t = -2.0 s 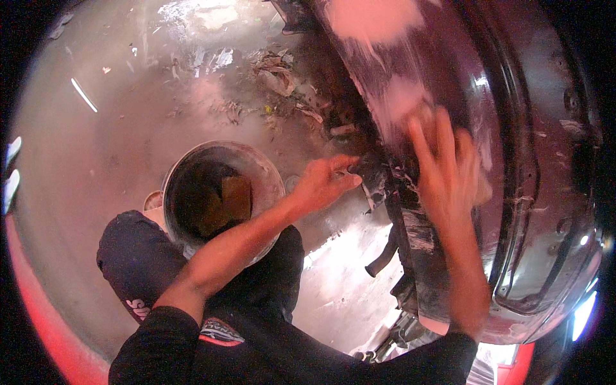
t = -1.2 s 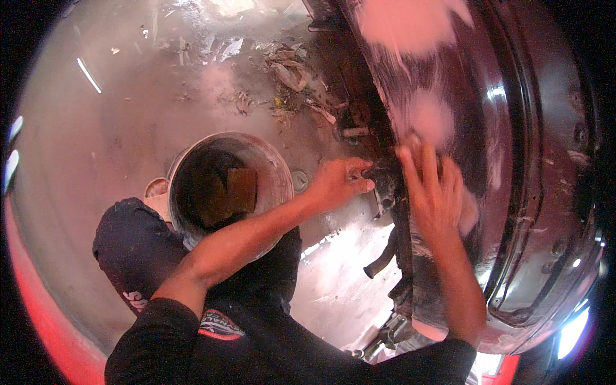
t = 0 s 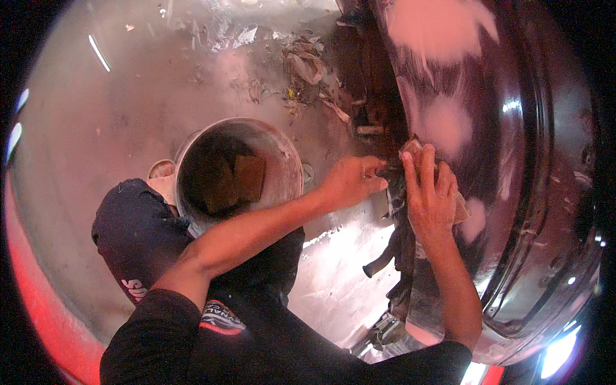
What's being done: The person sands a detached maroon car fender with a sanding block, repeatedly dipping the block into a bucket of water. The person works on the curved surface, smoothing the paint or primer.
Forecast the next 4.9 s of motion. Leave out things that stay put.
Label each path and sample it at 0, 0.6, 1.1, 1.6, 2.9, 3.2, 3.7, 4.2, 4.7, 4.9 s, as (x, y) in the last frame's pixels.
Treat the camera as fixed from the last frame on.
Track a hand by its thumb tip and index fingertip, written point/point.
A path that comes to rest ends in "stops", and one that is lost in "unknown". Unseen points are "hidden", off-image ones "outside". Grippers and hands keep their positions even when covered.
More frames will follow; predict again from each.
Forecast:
sanding block with sandpaper: (433, 183) (344, 91) (315, 115) (305, 113) (232, 93) (232, 91) (231, 95) (226, 95) (232, 102) (230, 101)
yellow-brown sponge: (250, 178) (250, 178) (250, 178) (250, 178) (250, 181) (246, 170) (265, 173) stops
left hand: (384, 185)/(379, 163) (322, 81)/(346, 84) (308, 94)/(311, 92) (299, 77)/(302, 83) (235, 47)/(230, 49) (239, 41)/(235, 46) (244, 43)/(241, 49) (233, 41)/(232, 44) stops
right hand: (415, 170)/(412, 141) (334, 103)/(345, 79) (305, 133)/(328, 118) (311, 124)/(320, 108) (227, 196)/(230, 187) (259, 165)/(260, 159) (220, 213)/(220, 209) (212, 155)/(217, 151) (193, 188)/(195, 176) (197, 187)/(197, 177)

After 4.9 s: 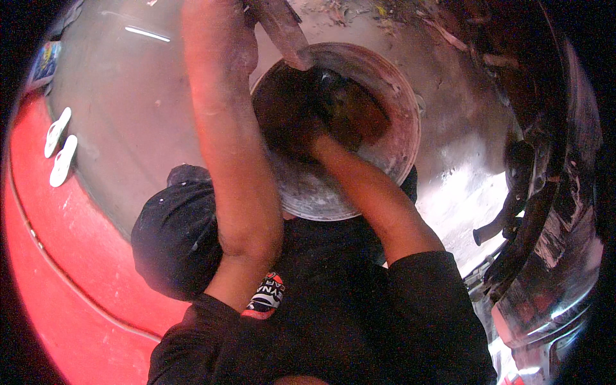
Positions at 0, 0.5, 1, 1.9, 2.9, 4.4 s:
sanding block with sandpaper: (282, 29) (283, 32) (296, 27) (298, 34) (314, 19) (332, 16)
maroon wet cloth: hidden hidden hidden hidden (343, 144) outside
right hand: (284, 132)/(283, 120) (330, 90)/(325, 77) (312, 132)/(315, 123) (330, 124)/(333, 106) (357, 155)/(361, 150) unknown

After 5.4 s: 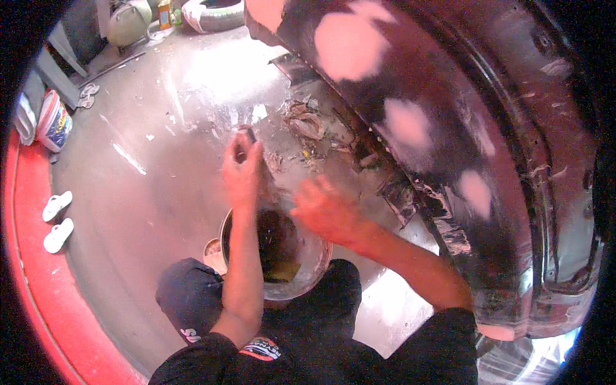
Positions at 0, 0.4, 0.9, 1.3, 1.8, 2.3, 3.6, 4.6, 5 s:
sanding block with sandpaper: (252, 154) (335, 62) (406, 127) (400, 92) (409, 110) (410, 126) (395, 58) outside outside
left hand: (260, 143)/(243, 136) (353, 71)/(324, 52) (406, 144)/(406, 118) (405, 117)/(402, 92) (408, 130)/(407, 101) (403, 127)/(404, 105) (397, 70)/(389, 44) (367, 12)/outside (343, 2)/outside
right hand: (299, 214)/(307, 203) (526, 122)/(531, 107) (522, 138)/(524, 121) (518, 136)/(520, 116) (516, 137)/(519, 115) (521, 137)/(523, 116) (518, 138)/(521, 116) (513, 135)/(518, 114) (514, 135)/(518, 112)

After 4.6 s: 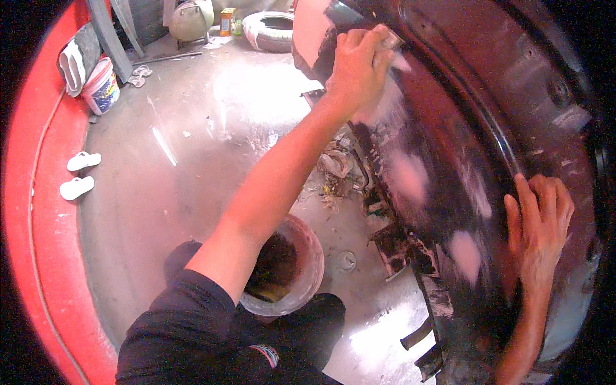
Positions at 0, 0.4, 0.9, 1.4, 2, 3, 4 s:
sanding block with sandpaper: (383, 43) (365, 34) (404, 72) (414, 71) (383, 69) (400, 124) (331, 83)
left hand: (395, 63)/(389, 39) (377, 50)/(369, 31) (404, 83)/(401, 62) (410, 79)/(407, 56) (391, 79)/(386, 56) (398, 130)/(390, 101) (345, 90)/(331, 82)

